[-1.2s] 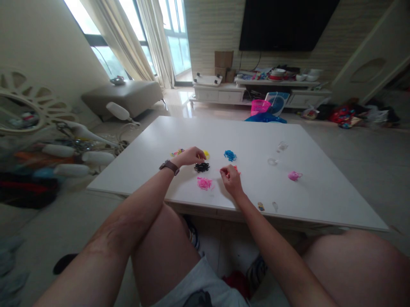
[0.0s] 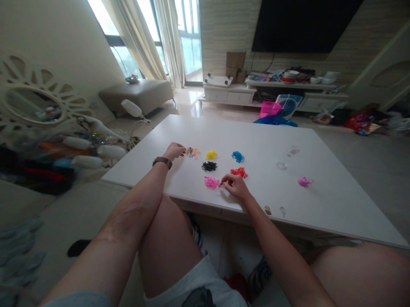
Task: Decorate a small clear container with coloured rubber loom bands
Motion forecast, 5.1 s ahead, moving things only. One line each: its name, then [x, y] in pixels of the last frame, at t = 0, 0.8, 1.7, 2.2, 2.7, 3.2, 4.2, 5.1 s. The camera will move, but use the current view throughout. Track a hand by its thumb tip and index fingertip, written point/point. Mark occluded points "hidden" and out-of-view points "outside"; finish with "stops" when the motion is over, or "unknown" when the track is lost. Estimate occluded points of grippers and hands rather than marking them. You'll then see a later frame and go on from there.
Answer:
left hand: [188, 152]/[185, 151] [191, 158]/[192, 156] [220, 171]/[221, 165] [219, 169]/[220, 165] [224, 170]/[224, 166] [205, 146]/[205, 146] unknown
right hand: [224, 184]/[222, 185] [223, 182]/[224, 184] [224, 174]/[225, 172] [241, 171]/[240, 172] [229, 173]/[228, 170] [240, 160]/[237, 162] [233, 171]/[231, 171] [235, 172]/[232, 172]

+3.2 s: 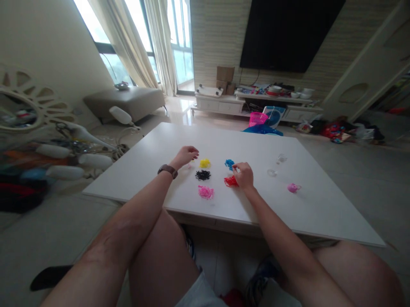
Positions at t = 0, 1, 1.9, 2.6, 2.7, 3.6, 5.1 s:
small bunch of mixed loom bands: hidden hidden [178, 158] [213, 174] [217, 176] [214, 175] [213, 175]
right hand: [233, 168]/[231, 170] [227, 180]/[226, 180] [229, 180]/[227, 181] [222, 182]/[221, 177] [220, 183]/[219, 177] [235, 175]/[234, 177] [215, 194]/[213, 197]

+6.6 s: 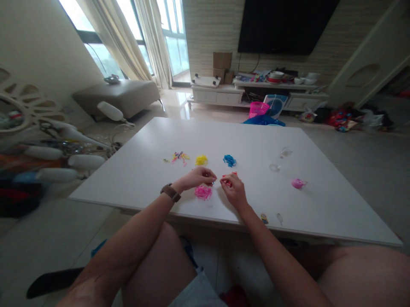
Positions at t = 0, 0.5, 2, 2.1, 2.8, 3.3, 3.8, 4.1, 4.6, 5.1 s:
small bunch of mixed loom bands: [215, 179] [196, 162] [198, 165] [199, 165] [194, 161] [192, 165] [196, 166] [195, 158] hidden hidden
left hand: [217, 181]/[216, 181] [198, 161]/[198, 161] [200, 168]/[200, 164] [201, 169]/[200, 165] [196, 160]/[196, 160] [193, 165]/[194, 164] [195, 168]/[196, 168] [195, 160]/[197, 160] [168, 154]/[170, 151] [169, 163]/[170, 160]
right hand: [222, 182]/[221, 183] [222, 181]/[222, 180] [226, 181]/[224, 182] [226, 180]/[225, 181] [237, 162]/[237, 163] [241, 163]/[240, 165] stops

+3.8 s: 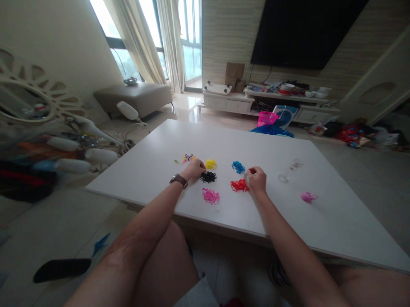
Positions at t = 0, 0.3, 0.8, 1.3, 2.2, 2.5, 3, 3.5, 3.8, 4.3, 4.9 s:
yellow-green loom band clump: [176, 161] [176, 161] [177, 161] [178, 161] [217, 175] [225, 181] [227, 182] [227, 183] [214, 166] [207, 162] hidden
left hand: [204, 171]/[205, 171] [205, 163]/[206, 164] [180, 156]/[181, 153] [179, 164]/[180, 161] [218, 177]/[217, 172] [225, 184]/[225, 178] [224, 185]/[224, 180] [227, 185]/[226, 184] [215, 169]/[215, 169] [209, 163]/[208, 158] [222, 170]/[219, 167]
right hand: [249, 171]/[248, 173] [249, 171]/[248, 173] [249, 171]/[248, 173] [249, 171]/[248, 173] [231, 182]/[230, 179] [228, 184]/[226, 183] [231, 184]/[230, 184] [230, 184]/[230, 185] [230, 184]/[230, 184] [230, 183]/[231, 185] [228, 185]/[227, 186]

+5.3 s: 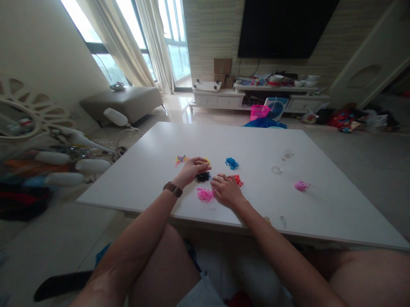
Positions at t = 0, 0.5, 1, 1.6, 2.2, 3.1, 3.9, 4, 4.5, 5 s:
left hand: [210, 164]/[207, 163] [209, 163]/[205, 163] [200, 159]/[197, 157] [180, 153]/[181, 151] [175, 168]/[176, 167] [202, 185]/[203, 184] [182, 161]/[181, 161] [181, 164]/[180, 164] [183, 169]/[185, 167] [188, 169]/[190, 167]
right hand: [214, 188]/[211, 185] [226, 176]/[223, 173] [235, 172]/[232, 172] [240, 171]/[237, 172] [241, 172]/[239, 174] stops

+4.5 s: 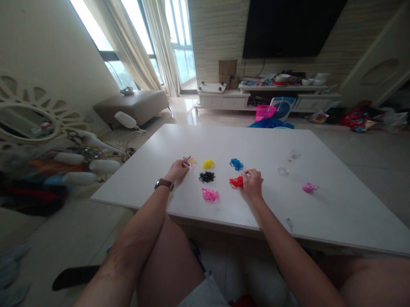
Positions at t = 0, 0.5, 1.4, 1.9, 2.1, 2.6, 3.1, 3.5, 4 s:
left hand: [188, 170]/[190, 167] [193, 170]/[195, 168] [216, 195]/[223, 194] [216, 193]/[220, 190] [217, 193]/[222, 191] [212, 177]/[213, 176] [184, 164]/[184, 160] [181, 162]/[182, 158] [189, 159]/[187, 160]

